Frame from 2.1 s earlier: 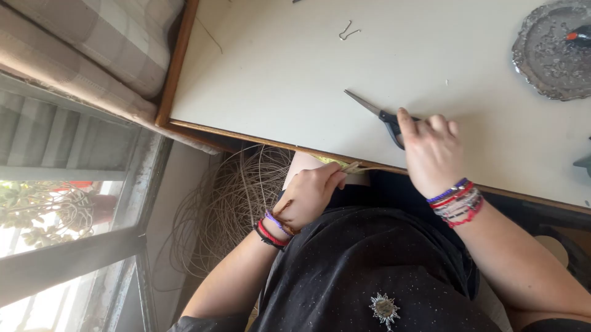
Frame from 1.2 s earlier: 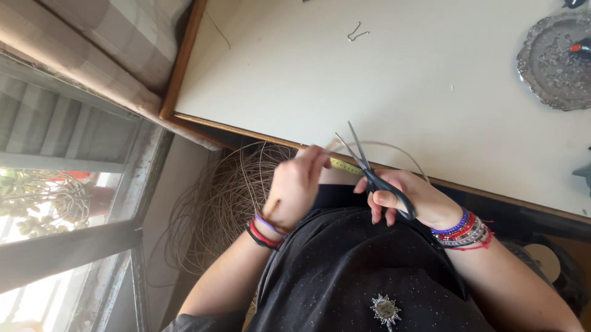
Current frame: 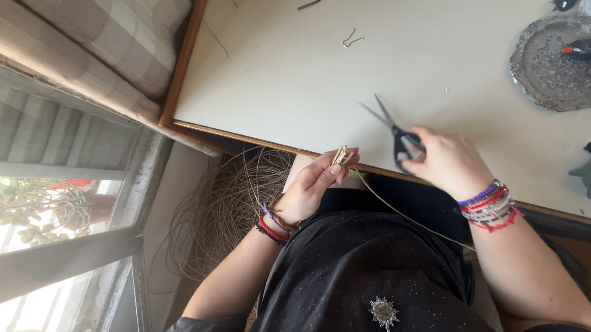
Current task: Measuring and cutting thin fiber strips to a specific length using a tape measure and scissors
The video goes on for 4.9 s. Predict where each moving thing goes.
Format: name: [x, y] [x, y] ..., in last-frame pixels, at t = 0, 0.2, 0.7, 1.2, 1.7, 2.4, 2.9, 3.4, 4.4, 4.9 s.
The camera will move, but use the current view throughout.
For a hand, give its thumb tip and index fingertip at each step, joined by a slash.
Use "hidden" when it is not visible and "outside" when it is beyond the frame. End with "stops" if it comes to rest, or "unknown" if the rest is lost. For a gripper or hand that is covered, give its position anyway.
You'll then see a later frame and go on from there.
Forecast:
yellow tape measure: [355, 173] [355, 173] [355, 173] [355, 173] [344, 168] [329, 194] [361, 199] [351, 192] [321, 174] [365, 221]
long tan fiber strip: [406, 218] [406, 218] [370, 158] [351, 160] [345, 161] [370, 161] [379, 165] [367, 182] [317, 173] [272, 219]
bunch of tan fiber strips: [342, 158] [343, 158] [324, 150] [200, 231] hidden hidden hidden hidden hidden hidden
left hand: [338, 168]/[353, 165] [345, 164]/[348, 186] [325, 155]/[331, 176] [277, 175]/[284, 176] [315, 166]/[324, 159] [308, 189]/[310, 195] [346, 207]/[343, 200] [367, 202]/[356, 197] [232, 135]/[228, 143] [371, 212]/[359, 213]
right hand: [404, 159]/[409, 138] [413, 145]/[414, 126] [379, 172]/[369, 168] [373, 170]/[370, 173] [370, 169]/[365, 173] [384, 175]/[382, 177] [394, 181]/[389, 187] [387, 193]/[379, 198] [411, 203]/[406, 216] [373, 216]/[386, 232]

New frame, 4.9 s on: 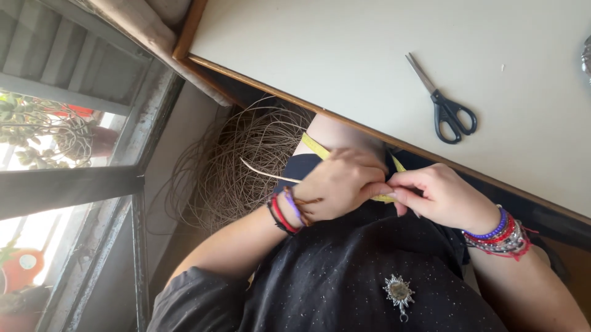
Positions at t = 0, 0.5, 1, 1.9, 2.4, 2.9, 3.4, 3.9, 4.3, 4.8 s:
yellow tape measure: [380, 196] [372, 175] [405, 199] [418, 191] [402, 177] [395, 173] [390, 174] [386, 165] [348, 149] [349, 146]
long tan fiber strip: [286, 179] [367, 172] [401, 195] [405, 189] [387, 176] [380, 172] [374, 172] [369, 164] [406, 161] [418, 185]
left hand: [393, 188]/[377, 187] [290, 149]/[292, 147] [405, 197]/[395, 197] [402, 187]/[397, 186] [334, 162]/[326, 164] [309, 151]/[309, 152] [285, 145]/[289, 149] [280, 142]/[283, 147] [302, 150]/[302, 151] [423, 186]/[413, 181]
right hand: [390, 193]/[400, 211] [455, 203]/[448, 217] [411, 199]/[400, 205] [420, 193]/[404, 193] [448, 195]/[434, 199] [459, 197]/[445, 201] [468, 204]/[454, 208] [464, 193]/[450, 195] [472, 186]/[458, 181] [424, 189]/[417, 192]

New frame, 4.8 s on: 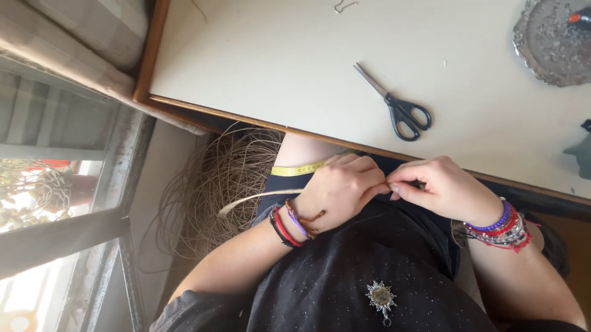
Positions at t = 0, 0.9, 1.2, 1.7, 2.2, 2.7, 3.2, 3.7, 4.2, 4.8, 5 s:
long tan fiber strip: [386, 186] [358, 203] [358, 168] [353, 183] [351, 160] [370, 177] [362, 181] [337, 176] [351, 182] [315, 164] [294, 152]
left hand: [388, 187]/[380, 184] [366, 171]/[366, 153] [355, 150]/[353, 141] [258, 123]/[214, 93] [267, 161]/[276, 163] [336, 181]/[342, 185] [371, 193]/[351, 187] [294, 181]/[289, 185] [344, 189]/[332, 189] [306, 173]/[302, 182] [278, 161]/[266, 147]
right hand: [393, 189]/[388, 193] [362, 173]/[361, 198] [364, 173]/[356, 189] [416, 186]/[410, 198] [449, 177]/[437, 186] [412, 182]/[402, 191] [370, 183]/[370, 193] [398, 176]/[395, 189] [370, 179]/[370, 189] [327, 167]/[334, 178] [321, 153]/[319, 157]

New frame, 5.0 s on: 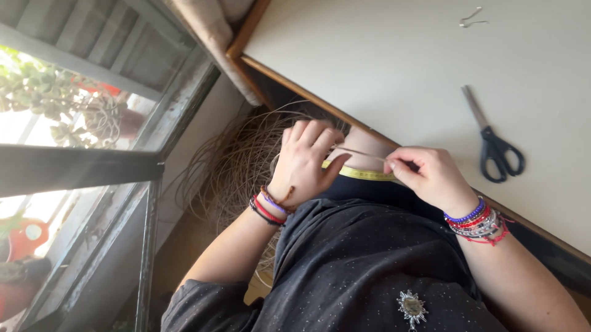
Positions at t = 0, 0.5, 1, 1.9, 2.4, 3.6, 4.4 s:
yellow tape measure: [362, 173] [376, 189] [423, 202] [427, 219] [433, 211] [396, 174] [408, 205]
long tan fiber strip: [362, 154] [340, 144] [379, 152] [399, 158] [407, 147] [390, 161] [423, 202]
left hand: [348, 159]/[341, 141] [393, 205]/[386, 195] [427, 221]/[424, 220] [433, 226]/[433, 217] [424, 197]/[429, 191] [361, 136]/[358, 140] [423, 200]/[418, 198]
right hand: [391, 164]/[386, 167] [397, 165]/[390, 171] [448, 188]/[430, 193] [460, 191]/[443, 194] [466, 188]/[452, 192] [459, 211]/[446, 210] [432, 210]/[419, 209]

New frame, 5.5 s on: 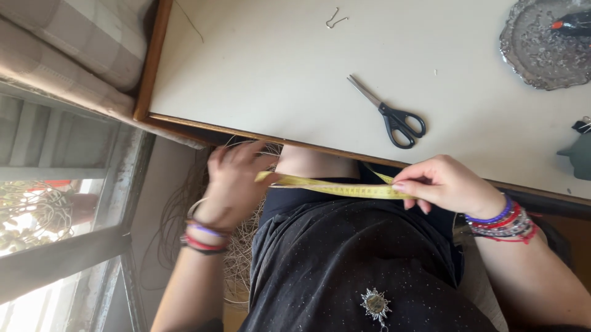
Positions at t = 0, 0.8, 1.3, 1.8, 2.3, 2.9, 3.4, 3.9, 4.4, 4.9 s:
black-handled scissors: [385, 111] [385, 111] [385, 111] [385, 109] [409, 180] [422, 184] [405, 156] [354, 113] [363, 111] [396, 146]
yellow tape measure: [342, 189] [366, 194] [336, 176] stops
long tan fiber strip: [319, 187] [362, 187] [348, 185] [336, 177] [333, 155] [360, 162] [372, 162] [343, 157] [342, 154] [322, 135]
left hand: [279, 176]/[278, 161] [360, 186]/[353, 190] [345, 185]/[339, 186] [315, 178]/[312, 180] [313, 162]/[317, 168] [332, 166]/[335, 168] [351, 164]/[355, 163] [330, 161]/[333, 164] [329, 158]/[331, 160] [307, 143]/[315, 148]
right hand: [398, 187]/[392, 196] [374, 187]/[367, 187] [354, 184]/[352, 183] [414, 139]/[410, 109] [408, 131]/[402, 112] [417, 155]/[416, 155] [426, 119]/[427, 130] [375, 98]/[382, 88] [391, 127]/[377, 102] [392, 187]/[394, 149]

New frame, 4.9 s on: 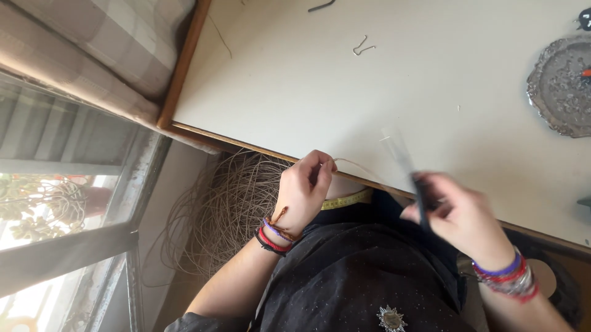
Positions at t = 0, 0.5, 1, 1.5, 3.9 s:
black-handled scissors: [416, 180] [369, 201] [361, 198] [384, 187] [401, 127]
long tan fiber strip: [342, 160] [359, 176] [352, 188] [348, 183] [364, 203]
left hand: [326, 168]/[333, 172] [336, 184]/[342, 189] [345, 193]/[350, 195] [347, 190]/[350, 203] [290, 205]/[287, 212]
right hand: [406, 219]/[412, 181] [364, 234]/[360, 213] [353, 227]/[354, 207] [373, 217]/[375, 200] [483, 229]/[469, 238]

